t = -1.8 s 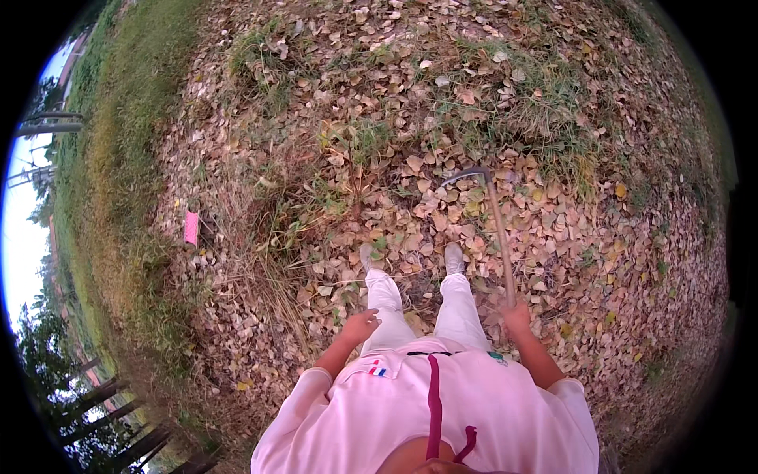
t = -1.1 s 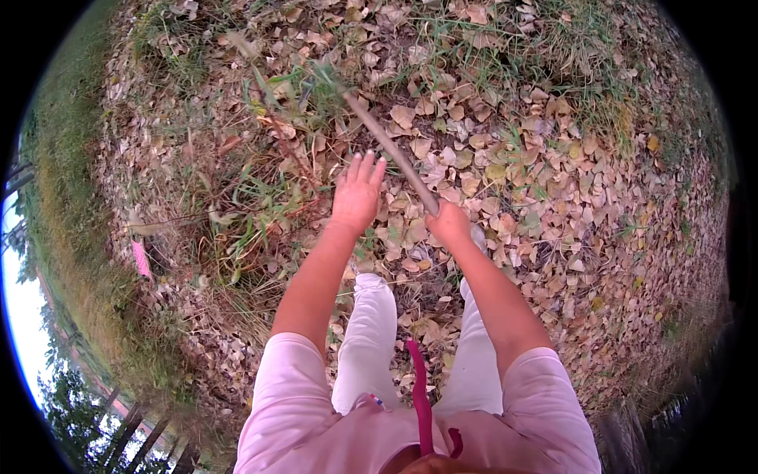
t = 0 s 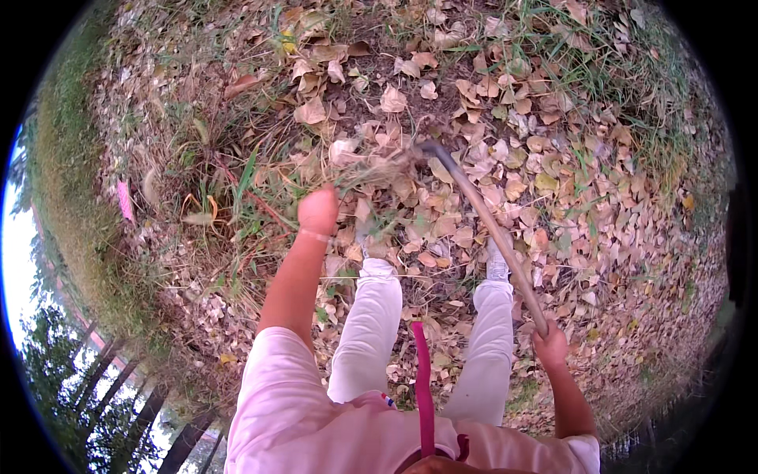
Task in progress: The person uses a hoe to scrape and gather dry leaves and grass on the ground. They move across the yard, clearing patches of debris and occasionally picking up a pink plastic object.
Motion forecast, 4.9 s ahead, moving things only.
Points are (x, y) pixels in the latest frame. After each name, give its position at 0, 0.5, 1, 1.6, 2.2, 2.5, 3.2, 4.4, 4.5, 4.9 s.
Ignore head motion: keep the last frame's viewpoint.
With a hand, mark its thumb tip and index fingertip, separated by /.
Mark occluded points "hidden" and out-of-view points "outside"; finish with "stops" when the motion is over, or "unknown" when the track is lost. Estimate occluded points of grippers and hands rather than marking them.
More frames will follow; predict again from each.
wooden-handled sickle: (486, 219) (391, 217) (421, 191) (612, 345) hidden hidden hidden (74, 431) hidden hidden
small bunch of grass: (338, 184) (291, 227) (297, 258) hidden hidden hidden (252, 178) stops
left hand: (337, 189)/(328, 192) (295, 209)/(275, 168) (341, 233)/(335, 235) (400, 443)/(392, 422) unknown
right hand: (536, 331)/(545, 325) (471, 279)/(477, 270) (503, 265)/(508, 256) (571, 449)/(578, 442) outside outside outside outside outside unknown

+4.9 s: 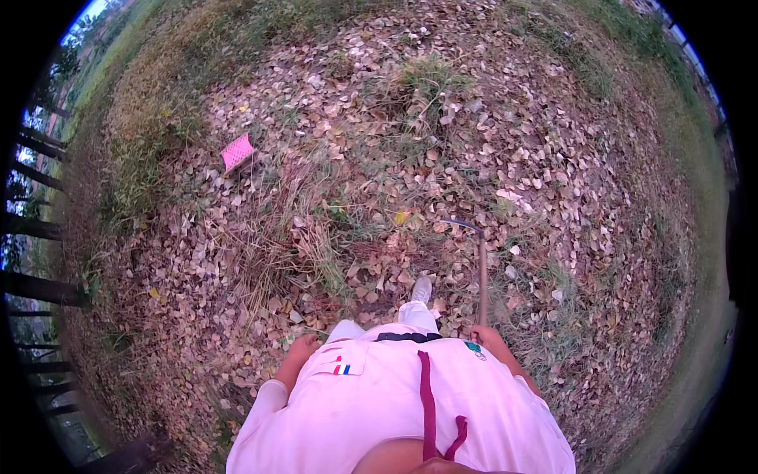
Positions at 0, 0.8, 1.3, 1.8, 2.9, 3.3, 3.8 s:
wooden-handled sickle: (483, 275) (513, 220) (405, 62) (407, 30) (308, 24) (253, 35) (229, 68)
left hand: (320, 344)/(316, 337) (316, 259)/(314, 258) (315, 204)/(312, 206) (318, 93)/(312, 97) (248, 105)/(249, 111) (227, 115)/(229, 120) (237, 123)/(237, 131)
right hand: (470, 326)/(471, 330) (487, 249)/(489, 251) (408, 96)/(414, 97) (416, 51)/(419, 49) (315, 34)/(317, 33) (264, 32)/(267, 33) (239, 55)/(238, 57)

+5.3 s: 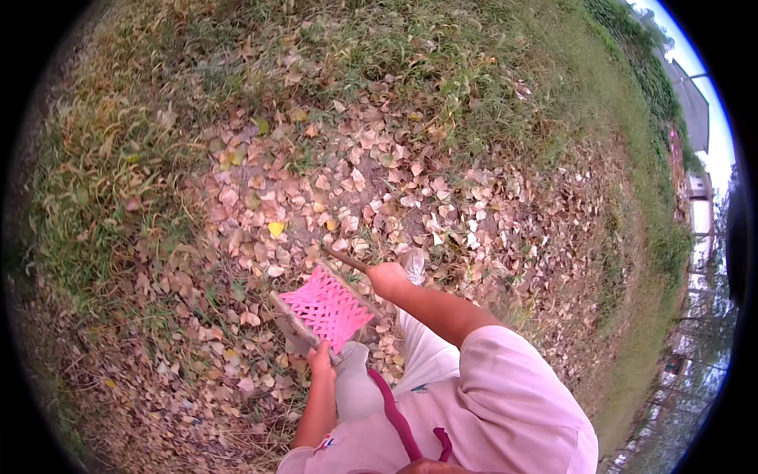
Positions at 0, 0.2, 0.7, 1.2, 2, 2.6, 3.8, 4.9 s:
wooden-handled sickle: (349, 261) (415, 234) (554, 222) (548, 232) (562, 121) (544, 107) (568, 143) (496, 178)
pink woven folding stool: (326, 308) (363, 271) (467, 216) (465, 151) (465, 151) (468, 162) hidden hidden
left hand: (325, 338)/(320, 334) (362, 296)/(355, 295) (469, 200)/(456, 196) (458, 147)/(450, 140) (457, 101)/(447, 103) (498, 123)/(488, 128) (480, 147)/(483, 144) (476, 158)/(474, 156)
right hand: (378, 281)/(376, 278) (437, 258)/(433, 249) (559, 255)/(559, 254) (548, 258)/(548, 262) (565, 138)/(562, 140) (532, 116)/(532, 120) (554, 138)/(552, 141) (479, 205)/(478, 209)

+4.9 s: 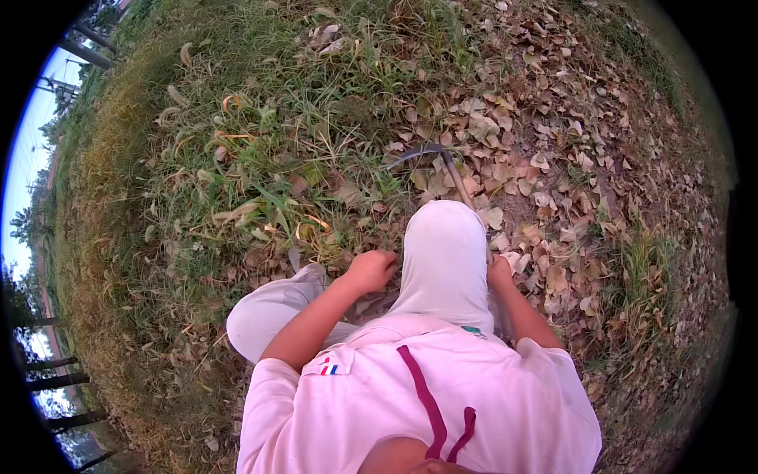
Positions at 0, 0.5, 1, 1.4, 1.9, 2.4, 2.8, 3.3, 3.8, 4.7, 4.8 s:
wooden-handled sickle: (459, 187) (426, 197) (457, 211) (477, 167) (422, 155) (409, 145) (469, 215) (433, 141) (465, 178) (458, 181) (446, 148)
large bunch of long grass and weeds: (355, 178) (355, 178) (358, 202) (354, 191) (365, 136) (366, 156) (359, 168) (362, 161) (363, 170) (350, 202) (347, 195)
left hand: (394, 268)/(391, 264) (401, 200)/(410, 177) (355, 210)/(354, 209) (350, 199)/(347, 198) (381, 148)/(397, 129) (358, 158)/(357, 155) (354, 170)/(353, 168) (355, 166)/(355, 162) (359, 177)/(358, 173) (347, 219)/(347, 214) (344, 209)/(343, 204)
right hand: (482, 263)/(485, 264) (450, 215)/(453, 227) (499, 256)/(497, 267) (490, 210)/(486, 219) (443, 182)/(451, 188) (436, 174)/(441, 184) (493, 253)/(494, 263) (456, 174)/(463, 181) (480, 222)/(482, 231) (476, 224)/(479, 232) (461, 193)/(463, 200)

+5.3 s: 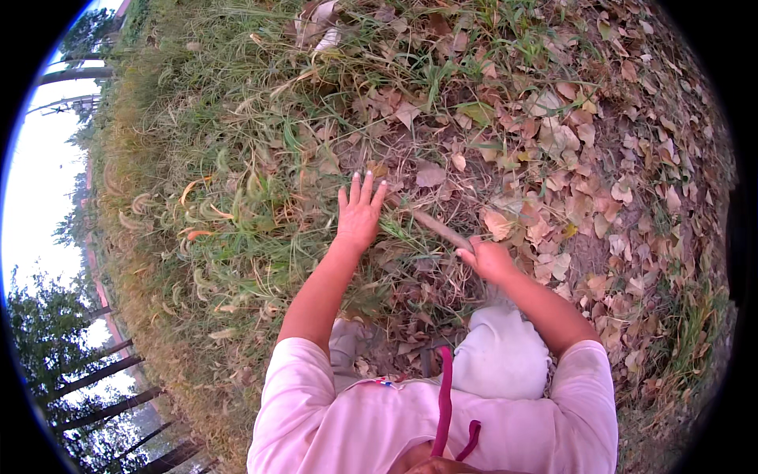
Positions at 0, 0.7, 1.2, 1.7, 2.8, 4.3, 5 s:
wooden-handled sickle: (431, 223) (457, 168) (516, 260) (462, 231) (500, 221) (587, 452) (532, 270)
large bunch of long grass and weeds: (361, 231) (374, 227) (388, 279) (389, 267) (401, 262) (329, 340) (378, 286)
left hand: (369, 218)/(381, 183) (380, 219)/(376, 215) (401, 301)/(397, 293) (405, 291)/(401, 268) (418, 274)/(406, 260) (338, 375)/(324, 360) (436, 293)/(451, 275)
right hand: (459, 252)/(474, 248) (489, 223)/(502, 223) (528, 331)/(533, 331) (507, 286)/(515, 278) (522, 289)/(531, 281) (563, 457)/(570, 443) (526, 278)/(517, 275)

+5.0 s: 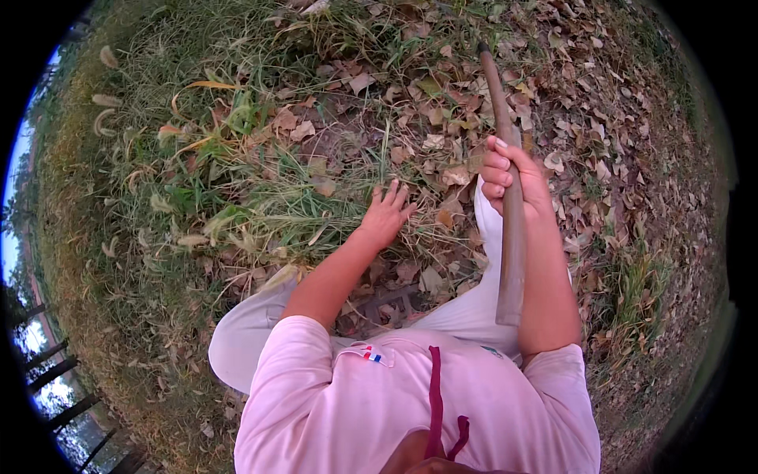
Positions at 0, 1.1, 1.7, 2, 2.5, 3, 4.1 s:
wooden-handled sickle: (505, 136) (443, 168) (390, 295) (379, 324) (381, 319) (416, 370) (324, 371)
large bunch of long grass and weeds: (338, 216) (315, 300) (295, 301) (289, 280) (290, 289) (283, 279) (209, 277)
left hand: (394, 224)/(410, 204) (362, 319)/(355, 305) (334, 317)/(330, 307) (326, 283)/(333, 262) (325, 298)/(326, 285) (311, 278)/(310, 270) (225, 275)/(223, 264)
right hand: (501, 143)/(493, 142) (429, 183)/(435, 187) (394, 313)/(399, 311) (397, 355)/(401, 349) (407, 364)/(412, 354) (438, 431)/(447, 408) (350, 404)/(351, 378)

